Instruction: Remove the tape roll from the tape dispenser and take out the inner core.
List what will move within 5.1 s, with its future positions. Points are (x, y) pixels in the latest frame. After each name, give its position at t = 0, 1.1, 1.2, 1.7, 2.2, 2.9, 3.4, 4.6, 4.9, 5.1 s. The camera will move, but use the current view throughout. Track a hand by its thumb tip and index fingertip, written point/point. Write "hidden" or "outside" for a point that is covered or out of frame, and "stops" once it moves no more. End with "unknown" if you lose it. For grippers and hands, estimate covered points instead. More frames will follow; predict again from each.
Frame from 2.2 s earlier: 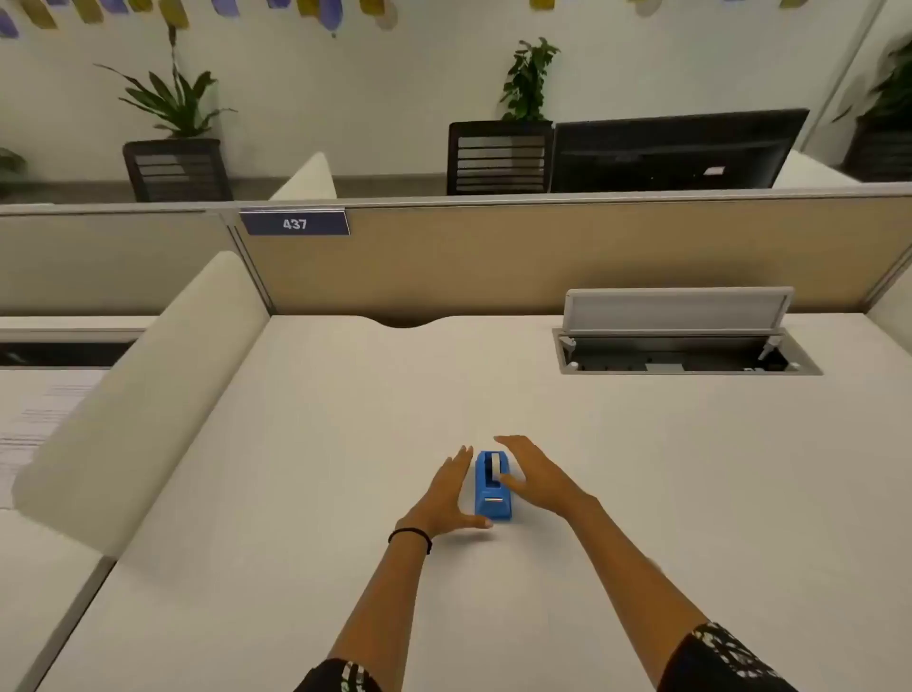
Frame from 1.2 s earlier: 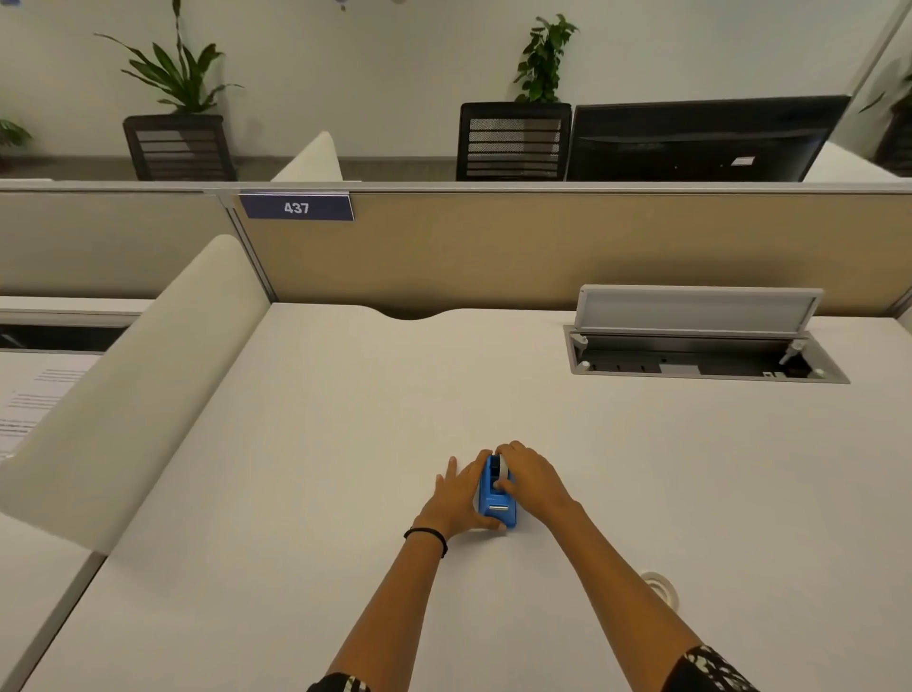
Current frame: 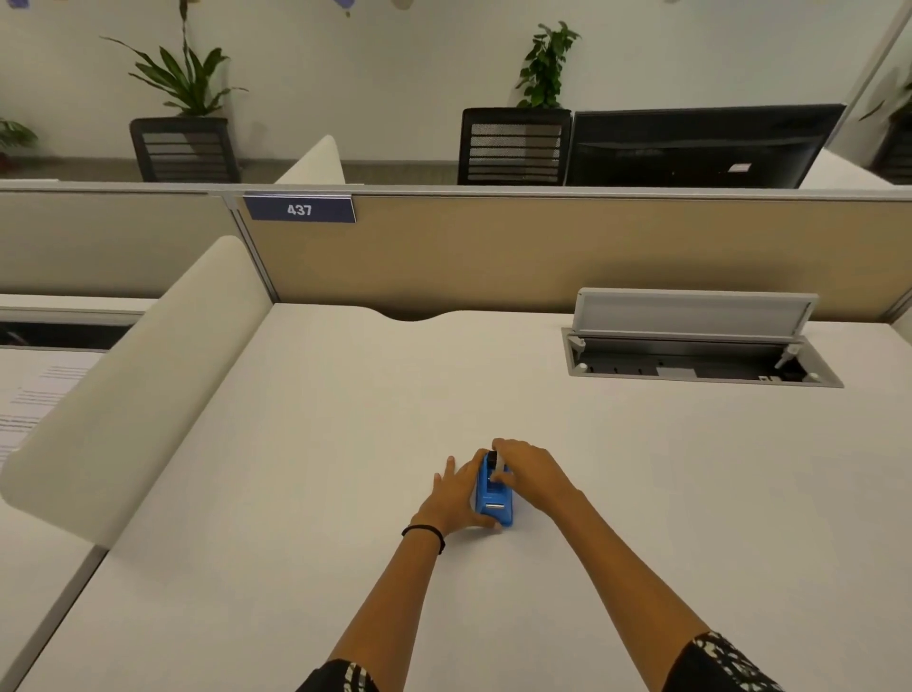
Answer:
thin white tape roll: (500, 461) (540, 557) (539, 558) (539, 576) (535, 569) (537, 552) (540, 556) (527, 586) stops
black inner core: (494, 461) (539, 555) (538, 555) (537, 571) (533, 564) (535, 548) (536, 552) (520, 549) stops
left hand: (504, 522)/(481, 450) (536, 541)/(539, 537) (535, 541)/(537, 536) (536, 560)/(536, 549) (534, 552)/(531, 541) (531, 536)/(528, 533) (529, 536)/(539, 533) (516, 550)/(520, 542) stops
right hand: (493, 471)/(497, 453) (531, 557)/(536, 541) (533, 557)/(537, 541) (542, 570)/(541, 553) (539, 562)/(540, 545) (539, 540)/(540, 533) (545, 544)/(546, 537) (534, 555)/(535, 551) (530, 556)/(534, 541) (532, 568)/(531, 551)

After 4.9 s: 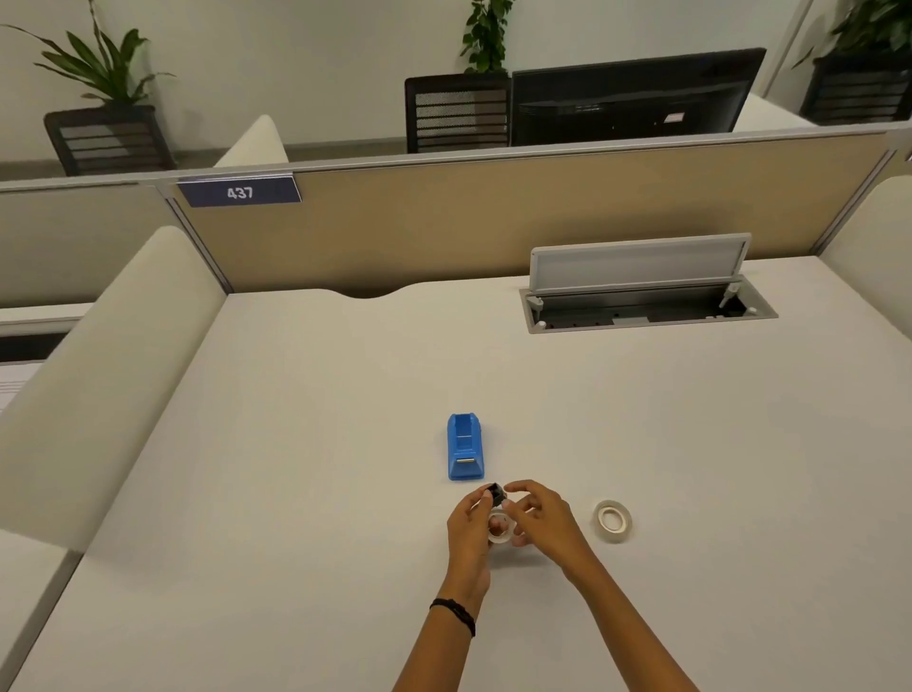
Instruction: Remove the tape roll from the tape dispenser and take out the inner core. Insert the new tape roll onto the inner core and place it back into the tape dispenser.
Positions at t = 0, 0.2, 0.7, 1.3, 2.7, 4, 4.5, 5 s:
thin white tape roll: (500, 526) (501, 526) (563, 414) (586, 394) (589, 403) stops
black inner core: (496, 494) (493, 495) (507, 506) (508, 513) (501, 531) (508, 496) stops
thick clear tape roll: (613, 519) (613, 519) (613, 519) (613, 519) (585, 545) (518, 497) stops
left hand: (489, 495)/(493, 488) (488, 497)/(494, 489) (498, 500)/(506, 492) (500, 504)/(509, 497) (492, 528)/(504, 522) (501, 489)/(502, 474) stops
right hand: (500, 500)/(504, 486) (504, 510)/(502, 496) (577, 417)/(575, 415) (603, 404)/(606, 400) (577, 560)/(568, 523) (510, 514)/(510, 465) stops

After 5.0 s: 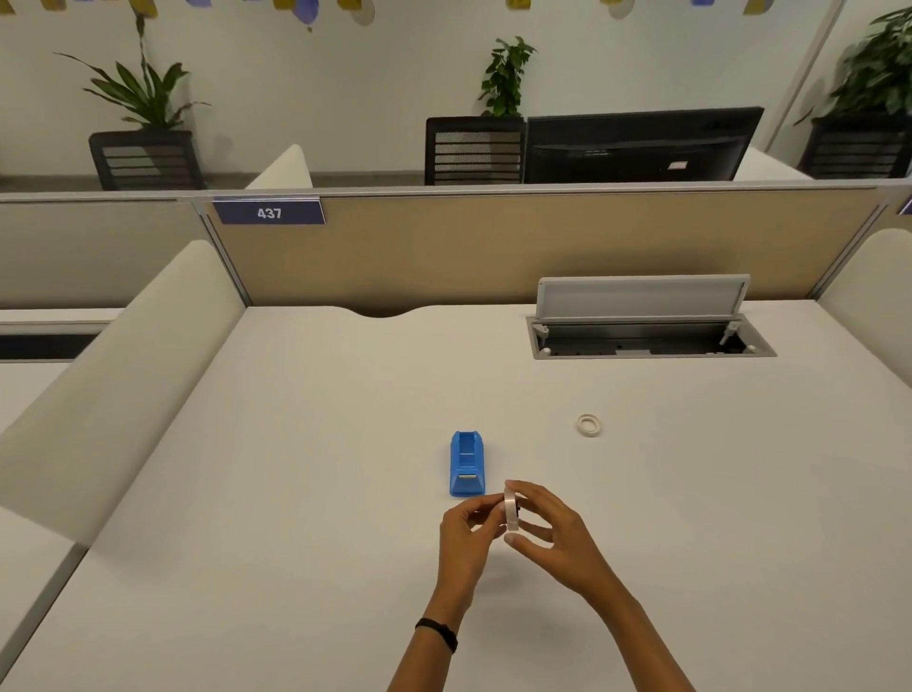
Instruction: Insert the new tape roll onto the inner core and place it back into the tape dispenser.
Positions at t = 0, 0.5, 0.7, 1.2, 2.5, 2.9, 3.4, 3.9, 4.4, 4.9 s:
black inner core: (511, 507) (511, 504) (515, 497) hidden (511, 493) (514, 491) (516, 495) (519, 493) (514, 491) (484, 480)
thick clear tape roll: (512, 509) (515, 505) (519, 498) (534, 498) (504, 491) (507, 491) (507, 492) (513, 492) (507, 489) (478, 480)
left hand: (503, 504)/(505, 493) (509, 500)/(509, 486) (512, 495)/(511, 482) (527, 493)/(533, 487) (512, 501)/(509, 482) (514, 502)/(509, 484) (514, 503)/(509, 480) (519, 500)/(516, 476) (504, 491)/(510, 478) (473, 478)/(478, 468)
right hand: (504, 527)/(506, 482) (512, 509)/(510, 480) (516, 504)/(516, 475) (530, 503)/(530, 474) (512, 499)/(509, 475) (513, 497)/(516, 478) (525, 494)/(515, 482) (523, 492)/(521, 485) (520, 488)/(514, 478) (476, 495)/(479, 452)

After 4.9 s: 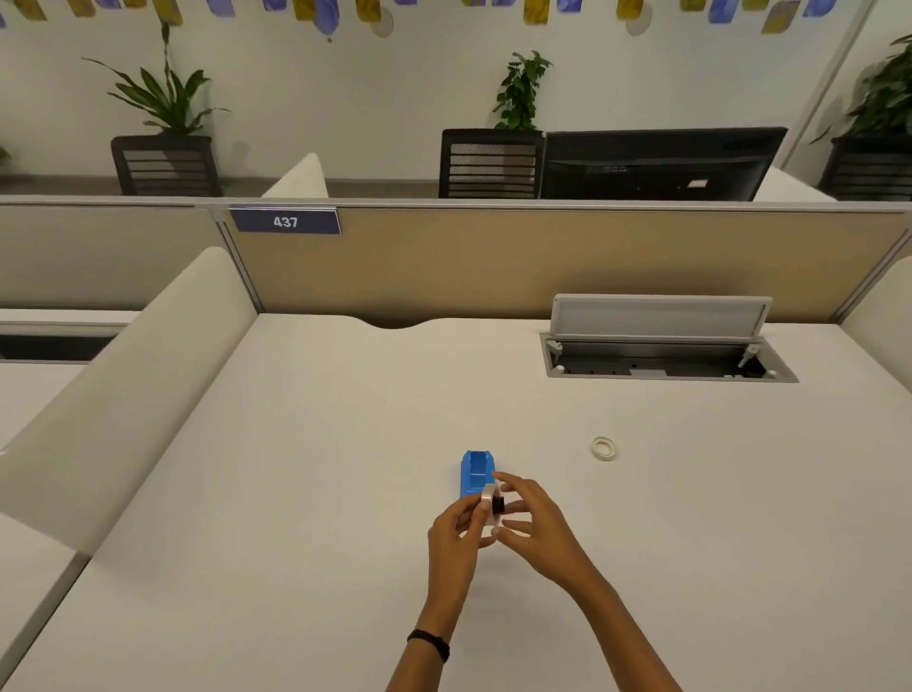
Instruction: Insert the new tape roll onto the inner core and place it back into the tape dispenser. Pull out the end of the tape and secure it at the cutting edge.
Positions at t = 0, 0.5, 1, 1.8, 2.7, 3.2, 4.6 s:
black inner core: (497, 505) (485, 449) (479, 449) (480, 454) (481, 456) (480, 460) (478, 464)
thick clear tape roll: (492, 507) (481, 454) (475, 456) (476, 459) (477, 462) stops
left hand: (486, 503)/(492, 493) (465, 460)/(469, 447) (480, 499)/(462, 452) (488, 501)/(469, 445) (487, 504)/(468, 449) (487, 503)/(468, 449) (475, 471)/(470, 445)
right hand: (489, 521)/(492, 475) (472, 464)/(473, 433) (469, 467)/(472, 438) (471, 470)/(469, 450) (476, 471)/(472, 445) (472, 476)/(472, 447) (476, 463)/(476, 455)

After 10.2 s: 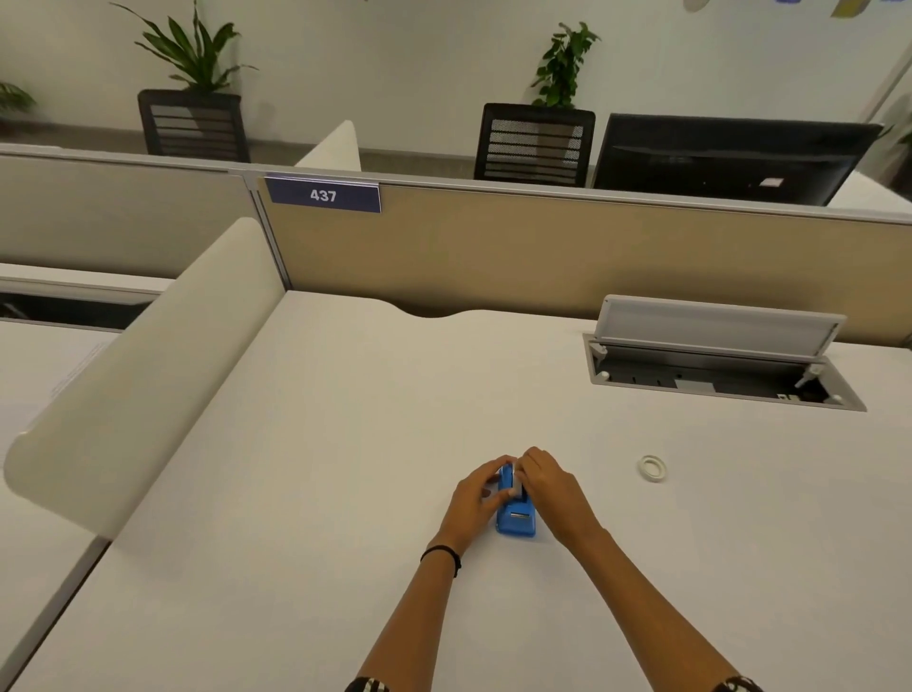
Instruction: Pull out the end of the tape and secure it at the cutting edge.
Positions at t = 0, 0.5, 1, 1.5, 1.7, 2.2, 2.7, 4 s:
right hand: (517, 528)/(521, 496) (520, 470)/(522, 476) (524, 462)/(520, 472) (524, 466)/(527, 471) (527, 464)/(530, 473) (522, 466)/(524, 471) (518, 480)/(522, 476) (521, 470)/(520, 466)

